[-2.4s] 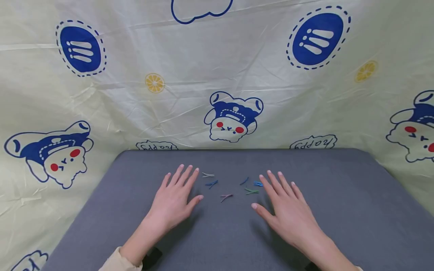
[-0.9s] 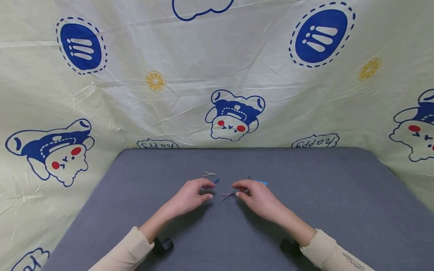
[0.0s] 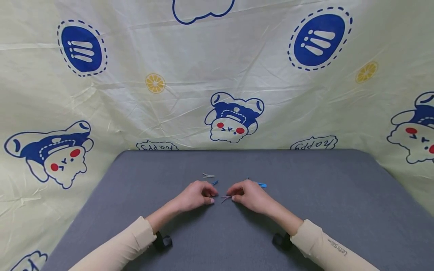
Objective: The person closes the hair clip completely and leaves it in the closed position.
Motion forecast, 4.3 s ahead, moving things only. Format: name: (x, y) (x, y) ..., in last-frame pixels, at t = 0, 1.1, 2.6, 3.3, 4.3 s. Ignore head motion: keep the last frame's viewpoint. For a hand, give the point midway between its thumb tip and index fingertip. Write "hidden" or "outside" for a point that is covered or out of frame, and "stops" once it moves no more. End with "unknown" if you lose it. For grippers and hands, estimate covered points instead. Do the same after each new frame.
pink snap hair clip: (227, 197) (227, 201) (235, 195) (238, 202) (236, 204)
left hand: (223, 196) (222, 196) (230, 195) (234, 202) (241, 206)
right hand: (237, 194) (237, 198) (246, 195) (249, 201) (248, 205)

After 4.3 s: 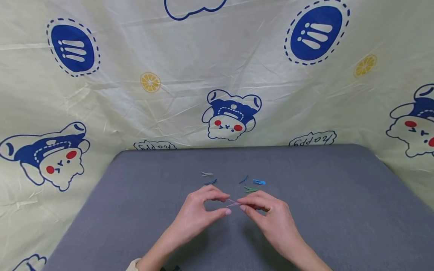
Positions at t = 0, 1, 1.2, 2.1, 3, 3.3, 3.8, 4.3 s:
pink snap hair clip: (234, 203) (234, 204) (234, 204) (234, 205) (231, 201) (228, 200) (220, 202) (218, 205)
left hand: (239, 204) (238, 203) (238, 203) (237, 206) (233, 202) (230, 200) (223, 201) (220, 207)
right hand: (246, 203) (247, 202) (247, 203) (247, 202) (242, 201) (238, 199) (231, 202) (229, 205)

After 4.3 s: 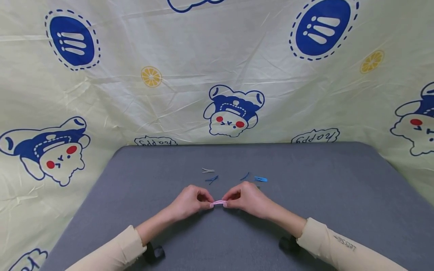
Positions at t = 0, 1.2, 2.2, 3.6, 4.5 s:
blue snap hair clip: (212, 179) (212, 179) (212, 179) (212, 180) (224, 179)
left hand: (221, 204) (218, 204) (212, 183) (210, 180) (218, 181)
right hand: (230, 203) (230, 205) (226, 177) (224, 177) (236, 179)

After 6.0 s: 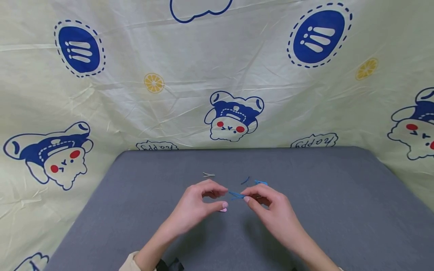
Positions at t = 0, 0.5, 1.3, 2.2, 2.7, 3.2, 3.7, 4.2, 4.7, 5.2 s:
right hand: (249, 196) (250, 197) (248, 199) (248, 204) (251, 200) (252, 200) (250, 200) (248, 202) stops

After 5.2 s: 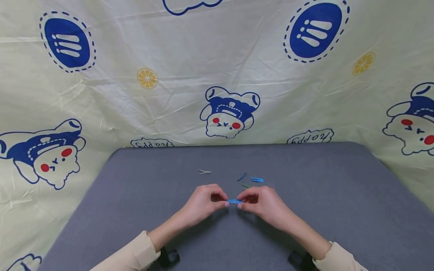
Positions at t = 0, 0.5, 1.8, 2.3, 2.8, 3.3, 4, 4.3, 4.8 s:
left hand: (236, 202) (235, 203) (237, 206) (237, 201) (239, 189) (240, 182) (243, 178) stops
right hand: (245, 203) (244, 204) (246, 205) (248, 204) (257, 198) (263, 181) (255, 170) (252, 171) (252, 174)

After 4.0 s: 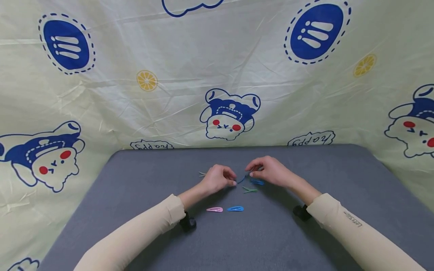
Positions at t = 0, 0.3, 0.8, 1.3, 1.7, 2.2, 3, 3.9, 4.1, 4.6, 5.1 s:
blue snap hair clip: (242, 179) (242, 179) (241, 179) (241, 179) (242, 176) (241, 171) (239, 171) (239, 182) (240, 186) (240, 193) (239, 197)
left hand: (243, 181) (243, 181) (243, 181) (242, 179) (239, 178) (235, 174) (233, 170) (235, 182) (236, 186) (236, 193) (243, 199)
right hand: (255, 172) (253, 174) (252, 176) (253, 176) (254, 174) (253, 171) (251, 172) (252, 183) (253, 186) (254, 193) (252, 197)

